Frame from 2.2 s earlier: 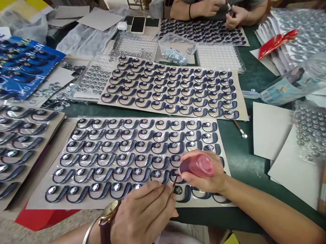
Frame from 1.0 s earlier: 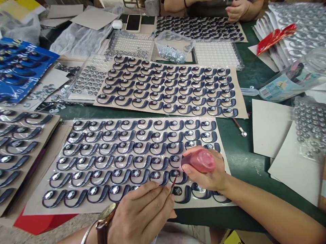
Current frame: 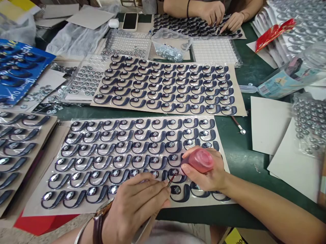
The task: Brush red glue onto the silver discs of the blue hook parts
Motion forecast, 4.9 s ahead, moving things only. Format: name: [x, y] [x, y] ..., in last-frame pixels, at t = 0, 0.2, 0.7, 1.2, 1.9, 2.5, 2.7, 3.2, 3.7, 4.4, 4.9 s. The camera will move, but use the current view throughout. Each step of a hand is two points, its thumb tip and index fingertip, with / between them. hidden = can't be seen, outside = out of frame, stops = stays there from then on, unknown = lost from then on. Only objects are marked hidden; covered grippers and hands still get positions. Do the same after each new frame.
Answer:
red glue squeeze bottle: [199, 161] [197, 165] [196, 142] [193, 143] [193, 142] [193, 142] [195, 138] [196, 139] [198, 144] [187, 127] [187, 127]
thin glue brush: [166, 188] [161, 182] [161, 180] [169, 166] [169, 166] [169, 167] [169, 167] [168, 166] [155, 162] [166, 150] [166, 150]
left hand: [161, 203]/[172, 195] [160, 188]/[171, 185] [161, 193]/[171, 187] [169, 187]/[174, 177] [165, 190]/[173, 179] [165, 189]/[173, 178] [165, 188]/[173, 178] [163, 184]/[173, 174] [159, 163]/[167, 161] [164, 170]/[170, 160] [166, 172]/[172, 161]
right hand: [183, 168]/[190, 168] [181, 173]/[186, 167] [183, 160]/[183, 145] [178, 152]/[180, 143] [178, 149]/[183, 144] [178, 147]/[183, 143] [180, 143]/[183, 143] [182, 145]/[185, 143] [183, 152]/[184, 143] [174, 133]/[176, 129] [174, 134]/[177, 131]

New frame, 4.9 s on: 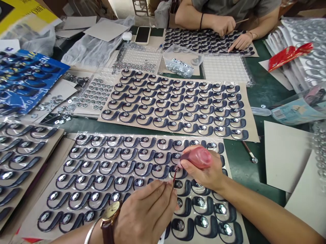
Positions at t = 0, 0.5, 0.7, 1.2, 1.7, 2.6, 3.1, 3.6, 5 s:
red glue squeeze bottle: [197, 158] [202, 156] [200, 155] [201, 154] [201, 155] [204, 139] [196, 141] [196, 141] [199, 140]
thin glue brush: [174, 181] [174, 182] [174, 181] [173, 180] [172, 180] [170, 174] [175, 163] stops
left hand: [173, 212]/[179, 196] [173, 211]/[178, 196] [172, 212]/[178, 196] [170, 204]/[177, 194] [167, 198]/[178, 191] [166, 191]/[176, 183] [174, 185]/[180, 175] [175, 185]/[181, 175] [169, 177]/[180, 172]
right hand: [183, 164]/[186, 160] [187, 161]/[190, 159] [186, 160]/[188, 156] [187, 157]/[188, 157] [187, 159]/[187, 158] [189, 147]/[192, 144] [183, 146]/[184, 143] [184, 144]/[185, 144] [187, 143]/[187, 144]

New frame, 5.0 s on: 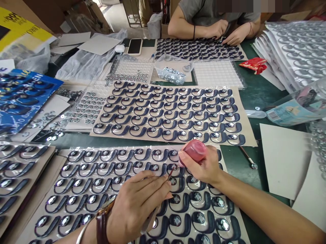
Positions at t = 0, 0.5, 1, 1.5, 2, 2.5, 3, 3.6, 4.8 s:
red glue squeeze bottle: [194, 152] [191, 157] [197, 135] [190, 139] [191, 137] [193, 136] [193, 136] [194, 137] outside
thin glue brush: [168, 179] [152, 175] [167, 166] [171, 164] [171, 162] [171, 162] [170, 162] [168, 163] outside
left hand: [163, 195]/[174, 189] [158, 176]/[166, 173] [165, 184]/[174, 175] [170, 184]/[176, 174] [170, 182]/[176, 173] [170, 181]/[176, 172] [170, 182]/[177, 173] [164, 175]/[175, 169] outside
right hand: [181, 155]/[181, 156] [176, 165]/[181, 161] [184, 138]/[184, 137] [178, 143]/[179, 140] [180, 141]/[182, 141] [182, 140]/[183, 141] [182, 139]/[190, 146] [182, 140]/[188, 146] outside/[237, 242]

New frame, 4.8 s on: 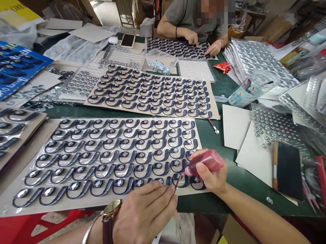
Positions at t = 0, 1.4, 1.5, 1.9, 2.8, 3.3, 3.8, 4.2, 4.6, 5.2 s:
red glue squeeze bottle: [206, 163] [203, 161] [202, 161] [204, 160] [202, 164] [201, 147] [195, 149] [196, 146] [196, 146] [200, 145]
thin glue brush: [175, 189] [177, 188] [177, 188] [176, 186] [167, 182] [173, 172] [174, 169] stops
left hand: [172, 215]/[178, 200] [174, 214]/[179, 202] [174, 214]/[179, 202] [171, 211]/[179, 200] [165, 187]/[176, 184] [169, 191]/[176, 182] [174, 189]/[178, 181] [173, 188]/[178, 180] stops
right hand: [195, 164]/[193, 160] [190, 164]/[190, 159] [189, 164]/[189, 159] [191, 163]/[191, 160] [188, 170]/[191, 166] [187, 150]/[188, 147] [183, 153]/[184, 150] [184, 150]/[185, 146] [183, 149]/[185, 146] [187, 147]/[189, 149]

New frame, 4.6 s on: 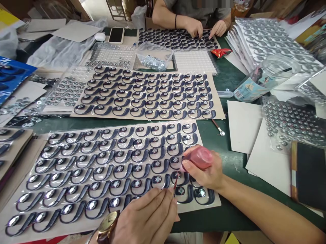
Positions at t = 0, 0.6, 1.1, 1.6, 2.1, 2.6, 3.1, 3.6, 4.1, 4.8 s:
red glue squeeze bottle: [198, 159] [203, 158] [199, 161] [202, 141] [194, 144] [197, 143] [194, 142] [198, 142] [196, 136] [192, 129]
thin glue brush: [174, 187] [174, 187] [167, 187] [170, 173] [173, 169] [173, 167] [172, 166] [172, 166] [165, 166] [167, 152]
left hand: [173, 215]/[178, 203] [171, 214]/[178, 202] [163, 195]/[176, 191] [164, 195]/[175, 186] [167, 194]/[176, 181] [167, 196]/[176, 182] [168, 192]/[175, 181] [170, 193]/[176, 181] [162, 175]/[173, 170] [164, 170]/[172, 160]
right hand: [184, 163]/[185, 159] [188, 161]/[190, 163] [185, 165]/[187, 163] [188, 146]/[189, 143] [181, 149]/[181, 144] [185, 146]/[184, 146] [181, 146]/[182, 142] [185, 143]/[186, 143] unknown

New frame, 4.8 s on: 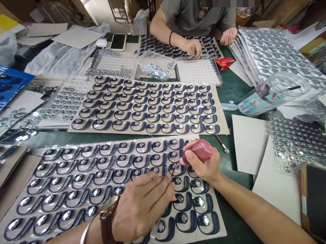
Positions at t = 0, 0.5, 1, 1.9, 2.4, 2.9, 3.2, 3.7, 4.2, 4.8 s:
red glue squeeze bottle: [198, 152] [193, 154] [195, 151] [198, 151] [197, 152] [195, 154] [194, 155] [194, 139] [191, 141] [194, 140]
thin glue brush: [171, 177] [174, 177] [174, 176] [174, 176] [173, 176] [171, 178] [163, 176] [169, 164] [172, 163] [172, 162]
left hand: [168, 200]/[176, 188] [171, 211]/[178, 193] [169, 211]/[177, 193] [169, 210]/[177, 192] [169, 209]/[177, 192] [168, 200]/[177, 189] [161, 184]/[171, 178] [167, 182]/[175, 173] [169, 191]/[177, 175] [167, 190]/[176, 176]
right hand: [185, 153]/[186, 151] [180, 158]/[181, 154] [182, 154]/[183, 151] [185, 153]/[185, 151] unknown

